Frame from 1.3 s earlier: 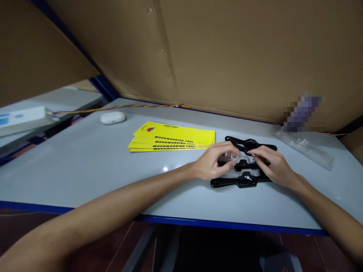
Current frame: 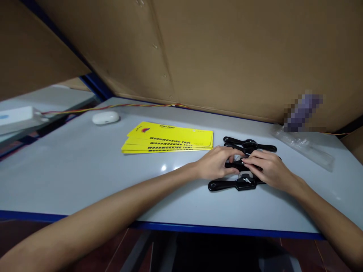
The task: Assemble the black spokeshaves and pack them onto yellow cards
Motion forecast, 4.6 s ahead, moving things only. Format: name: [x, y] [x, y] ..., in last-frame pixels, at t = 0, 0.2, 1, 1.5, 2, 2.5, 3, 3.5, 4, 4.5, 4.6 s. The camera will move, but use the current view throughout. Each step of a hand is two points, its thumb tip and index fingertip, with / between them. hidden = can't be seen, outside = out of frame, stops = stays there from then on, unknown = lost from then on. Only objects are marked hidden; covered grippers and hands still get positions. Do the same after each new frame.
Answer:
left hand: [239, 171]/[244, 158] [239, 172]/[244, 158] [237, 170]/[237, 162] [238, 170]/[237, 164] [237, 170]/[238, 163] [238, 171]/[237, 163] [237, 170]/[236, 163] [238, 171]/[242, 158] [238, 171]/[243, 155] stops
right hand: [247, 164]/[241, 164] [247, 163]/[241, 164] [247, 162]/[248, 167] [249, 165]/[247, 168] [248, 166]/[250, 170] [246, 166]/[244, 166] [245, 168]/[245, 169] [250, 164]/[244, 162] [250, 166]/[246, 165] [253, 166]/[242, 161] [253, 165]/[244, 162]

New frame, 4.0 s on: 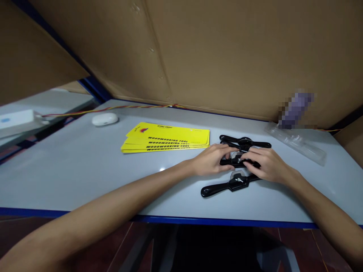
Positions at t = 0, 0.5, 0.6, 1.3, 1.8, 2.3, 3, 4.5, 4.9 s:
left hand: [234, 168]/[239, 152] [234, 167]/[240, 152] [234, 167]/[240, 151] [234, 167]/[240, 151] [234, 167]/[241, 152] [234, 167]/[240, 152] [234, 167]/[240, 151] [234, 167]/[233, 160] [234, 167]/[232, 160]

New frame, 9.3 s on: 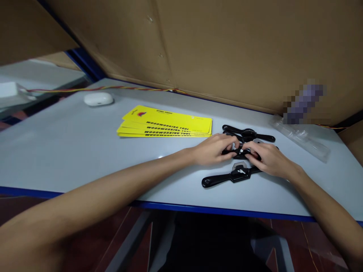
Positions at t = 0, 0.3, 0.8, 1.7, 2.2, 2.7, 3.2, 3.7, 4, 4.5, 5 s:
black spokeshave: [240, 174] [240, 174] [240, 174] [240, 174] [240, 174] [240, 174] [240, 174] [233, 171] stops
black spokeshave: [240, 153] [240, 152] [241, 152] [240, 152] [240, 151] [239, 150] [242, 155] [240, 162] stops
grey metal blade: hidden hidden hidden hidden hidden hidden [255, 142] [258, 142] [257, 141] [247, 134] [244, 137]
left hand: [235, 154]/[235, 151] [236, 155]/[235, 151] [235, 154]/[236, 155] [236, 154]/[238, 153] [236, 154]/[229, 152] [236, 154]/[233, 152] [244, 177]/[244, 148] [234, 175]/[244, 156] [236, 145]/[235, 144] [234, 140]/[238, 141] [235, 144]/[238, 143]
right hand: [248, 154]/[241, 151] [248, 153]/[245, 153] [248, 154]/[247, 156] [246, 156]/[247, 156] [243, 153]/[243, 153] [240, 151]/[246, 154] [257, 138]/[259, 141] [258, 144]/[262, 144] [256, 144]/[262, 145] [252, 141]/[251, 137] [251, 142]/[248, 136]

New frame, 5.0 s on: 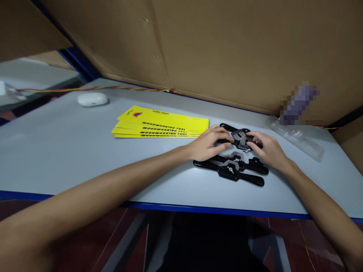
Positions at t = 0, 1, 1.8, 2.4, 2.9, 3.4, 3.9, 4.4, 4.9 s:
black spokeshave: [240, 141] [239, 144] [241, 147] stops
left hand: [231, 144]/[234, 143] [228, 149]/[239, 146] [228, 139]/[230, 146] [230, 145]/[233, 150] [230, 146]/[232, 151] [228, 137]/[229, 142] [242, 135]/[244, 134] [241, 145]/[241, 140] [238, 149]/[242, 141]
right hand: [248, 142]/[244, 136] [247, 143]/[242, 138] [257, 162]/[257, 158] [252, 151]/[255, 155] [248, 148]/[244, 146] [248, 157]/[246, 157] [256, 143]/[255, 143] [260, 133]/[259, 135] [254, 136]/[252, 135]

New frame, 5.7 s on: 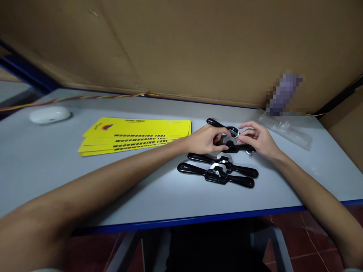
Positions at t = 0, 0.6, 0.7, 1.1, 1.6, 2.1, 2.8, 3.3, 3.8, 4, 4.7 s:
small silver thumbscrew: [250, 153] [250, 153] [250, 153] [250, 153] hidden hidden [230, 146] [229, 145] stops
right hand: [236, 139]/[237, 131] [236, 141]/[237, 137] [235, 141]/[236, 139] [233, 142]/[236, 142] [232, 141]/[229, 144] [231, 144]/[232, 146] [231, 145]/[232, 148] [230, 144]/[231, 146] [231, 144]/[233, 147] [231, 143]/[234, 146] [229, 147]/[235, 151]

